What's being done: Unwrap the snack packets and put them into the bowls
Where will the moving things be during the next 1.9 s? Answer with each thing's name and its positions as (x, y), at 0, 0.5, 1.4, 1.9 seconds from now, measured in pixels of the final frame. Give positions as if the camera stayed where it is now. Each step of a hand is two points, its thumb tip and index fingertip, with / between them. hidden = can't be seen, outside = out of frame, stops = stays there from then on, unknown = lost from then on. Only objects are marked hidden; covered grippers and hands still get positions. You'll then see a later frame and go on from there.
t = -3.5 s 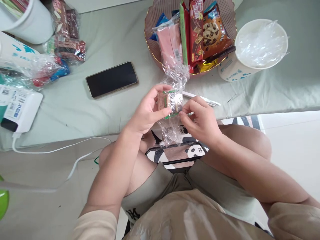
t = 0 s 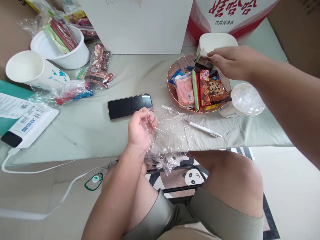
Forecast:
small brown snack packet with green edge: (221, 56) (208, 63) stops
clear plastic wrap sheet: (167, 137) (168, 150) (186, 129) (172, 117)
left hand: (147, 112)/(145, 119) (167, 123)/(161, 129) (148, 103)/(151, 116) (118, 102)/(130, 112)

